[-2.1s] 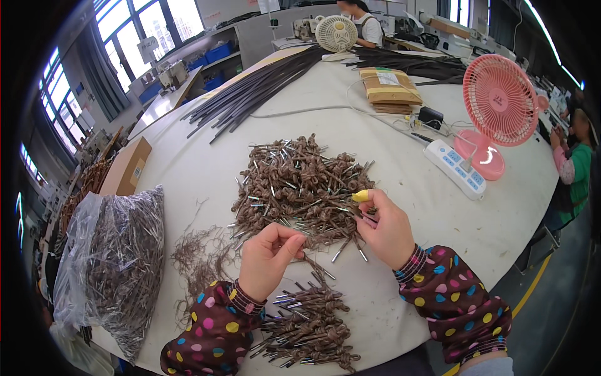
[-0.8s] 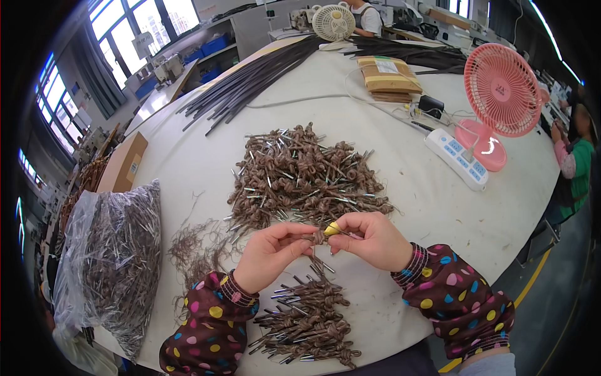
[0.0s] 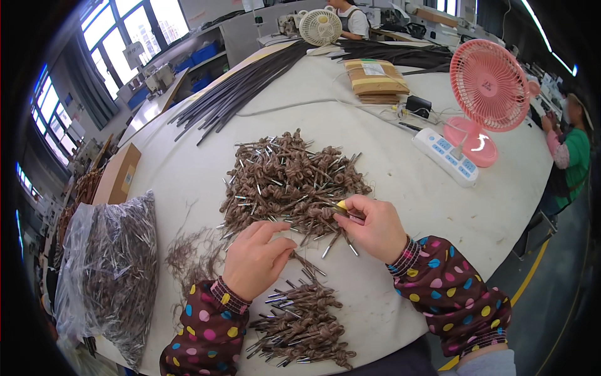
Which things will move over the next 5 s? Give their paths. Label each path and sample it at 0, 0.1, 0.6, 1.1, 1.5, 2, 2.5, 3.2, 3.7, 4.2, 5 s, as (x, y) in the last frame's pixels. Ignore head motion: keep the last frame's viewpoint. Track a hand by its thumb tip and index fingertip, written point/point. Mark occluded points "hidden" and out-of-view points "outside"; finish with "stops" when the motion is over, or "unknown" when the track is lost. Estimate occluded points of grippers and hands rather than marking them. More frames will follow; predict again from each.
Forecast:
small metal thread snips: (348, 213) (345, 217) (333, 236) (327, 237) (316, 235) (304, 240) (318, 234) (315, 232) (308, 228) (305, 231) (321, 232)
knotted brown cord with metal tips: (336, 228) (335, 230) (310, 234) (305, 240) (302, 244) (299, 248) (300, 229) (298, 233) (300, 241) (302, 242) (296, 227)
left hand: (285, 249)/(291, 241) (285, 247)/(289, 229) (292, 241)/(292, 227) (287, 238)/(287, 234) (286, 244)/(291, 235) (287, 244)/(292, 238) (281, 227)/(275, 214) (284, 235)/(284, 228) (283, 237)/(283, 229) (287, 242)/(289, 231) (290, 231)/(292, 218)
right hand: (336, 222)/(340, 216) (336, 223)/(339, 215) (320, 240)/(324, 233) (312, 244)/(314, 245) (315, 246)/(331, 230) (313, 247)/(325, 234) (301, 244)/(304, 226) (307, 241)/(312, 256) (308, 238)/(326, 224) (308, 238)/(324, 227) (303, 242)/(309, 219)

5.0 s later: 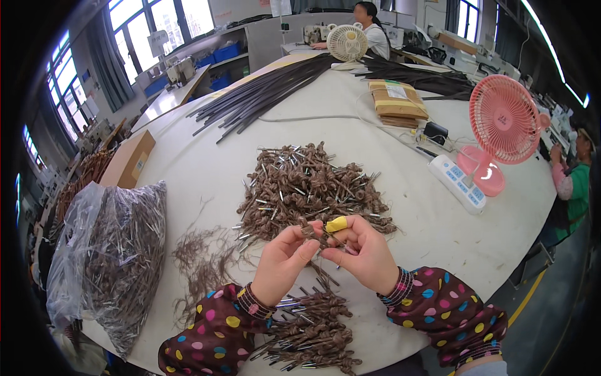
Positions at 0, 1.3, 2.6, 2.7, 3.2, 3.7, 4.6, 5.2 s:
small metal thread snips: (341, 243) (342, 238) (330, 261) (335, 253) (340, 235) (342, 231) (342, 246) (342, 248)
knotted brown cord with metal tips: (317, 236) (323, 247) (314, 248) (322, 246) stops
left hand: (312, 240)/(314, 227) (307, 249)/(307, 244) (305, 242)/(300, 240) (306, 242)/(304, 237) (308, 254)/(317, 242) (307, 249)/(312, 243) (308, 251)/(314, 239) (310, 254)/(312, 245)
right hand: (324, 252)/(330, 230) (328, 247)/(325, 242) (323, 266)/(327, 242) (327, 256)/(330, 237) (329, 245)/(330, 244) (330, 246)/(330, 253) (329, 256)/(332, 244) (329, 254)/(330, 244)

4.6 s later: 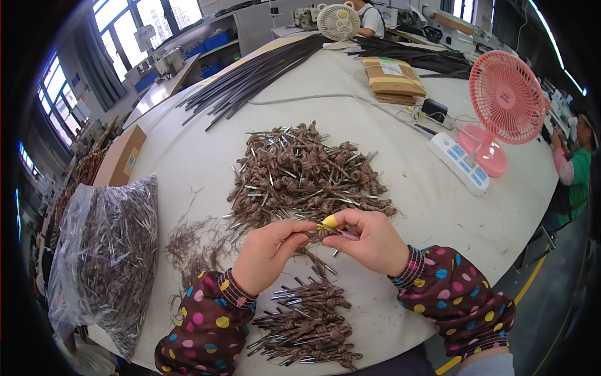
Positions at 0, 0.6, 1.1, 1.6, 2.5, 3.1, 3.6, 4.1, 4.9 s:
small metal thread snips: (338, 232) (338, 234) (335, 231) (326, 234) (343, 224) (340, 225) (344, 217) (329, 227) (355, 204)
left hand: (301, 239)/(307, 225) (303, 242)/(305, 233) (299, 233)/(299, 231) (296, 232)/(295, 227) (297, 233)/(295, 227) (283, 223)/(278, 215) (309, 240)/(317, 250) (304, 234)/(318, 243) (311, 238)/(321, 247)
right hand: (324, 243)/(327, 230) (324, 241)/(325, 230) (318, 242)/(316, 235) (323, 243)/(339, 228) (328, 238)/(337, 225) (327, 239)/(323, 227) (331, 232)/(327, 224) (333, 236)/(341, 224) (341, 213)/(351, 201)

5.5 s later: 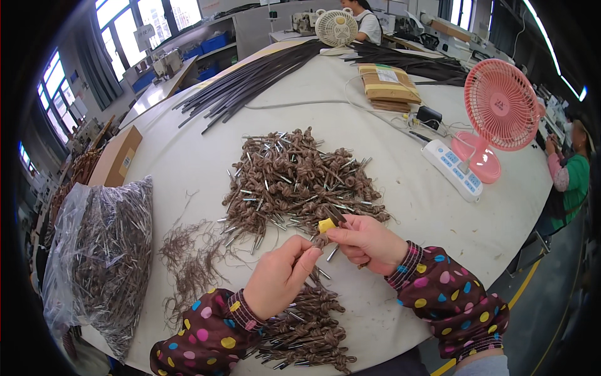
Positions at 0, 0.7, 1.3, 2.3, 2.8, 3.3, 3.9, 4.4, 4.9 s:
small metal thread snips: (337, 217) (342, 223) (331, 285) (340, 238) (346, 230) (341, 234) (342, 239) (346, 231) (347, 229)
knotted brown cord with metal tips: (320, 241) (324, 243) (315, 290) hidden hidden hidden hidden hidden hidden
knotted brown cord with metal tips: (316, 272) (316, 272) (294, 252) (310, 241) (318, 238) (315, 245) (316, 247) (319, 238) (325, 232)
left hand: (313, 254)/(311, 255) (307, 253)/(308, 245) (290, 261)/(297, 244) (294, 233)/(294, 230) (280, 242)/(290, 216) (298, 247)/(305, 239) (298, 249)/(309, 231) (291, 244)/(296, 239) (300, 250)/(299, 219)
right hand: (327, 231)/(327, 234) (332, 234)/(327, 225) (323, 291)/(316, 281) (327, 251)/(322, 240) (335, 245)/(329, 237) (332, 248)/(323, 245) (333, 251)/(328, 248) (334, 242)/(333, 237) (338, 235)/(339, 227)

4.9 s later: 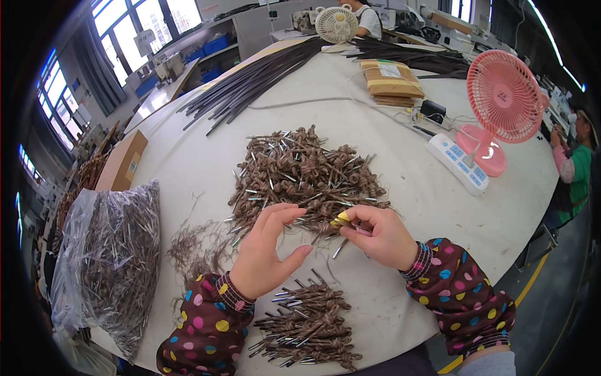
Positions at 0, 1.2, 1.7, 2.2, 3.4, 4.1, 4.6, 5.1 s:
small metal thread snips: (352, 226) (333, 232) (318, 233) (320, 232) (345, 241) (337, 240) (344, 232) (339, 237)
knotted brown cord with metal tips: (331, 229) (312, 237) (311, 239) (310, 242) (315, 242) (314, 230) (323, 228) (313, 229)
left hand: (306, 248)/(304, 217) (293, 234)/(295, 227) (297, 242)/(300, 231) (296, 242)/(296, 233) (293, 235)/(304, 233) (303, 236)/(301, 232) (296, 241)/(292, 221) (301, 237)/(297, 218)
right hand: (344, 232)/(344, 224) (326, 242)/(323, 237) (323, 243)/(337, 228) (327, 242)/(334, 229) (329, 248)/(327, 248) (331, 246)/(331, 230) (336, 237)/(336, 223) (333, 243)/(331, 225)

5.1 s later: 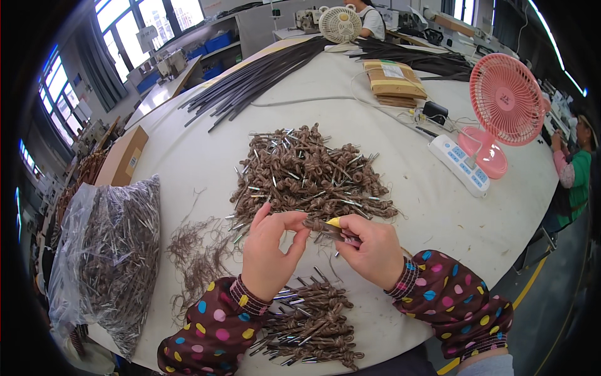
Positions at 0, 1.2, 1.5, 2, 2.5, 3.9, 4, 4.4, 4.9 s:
small metal thread snips: (343, 235) (325, 229) (322, 232) (333, 239) (341, 227) (349, 227) (351, 225) (348, 220) (326, 231)
knotted brown cord with metal tips: (317, 227) (316, 238) (318, 241) (303, 237) (316, 223) (320, 228) (323, 228) (318, 230) (313, 233)
left hand: (305, 234)/(302, 216) (298, 234)/(302, 229) (300, 236)/(305, 233) (293, 227)/(294, 225) (311, 234)/(316, 216) (308, 236)/(310, 225) (307, 235)/(310, 226) (300, 231)/(299, 226) (302, 233)/(300, 229)
right hand: (336, 241)/(335, 223) (325, 240)/(343, 227) (325, 241)/(343, 230) (321, 250)/(325, 225) (323, 238)/(328, 210) (332, 233)/(335, 223) (331, 232)/(335, 223) (331, 230)/(331, 229) (329, 242)/(343, 228)

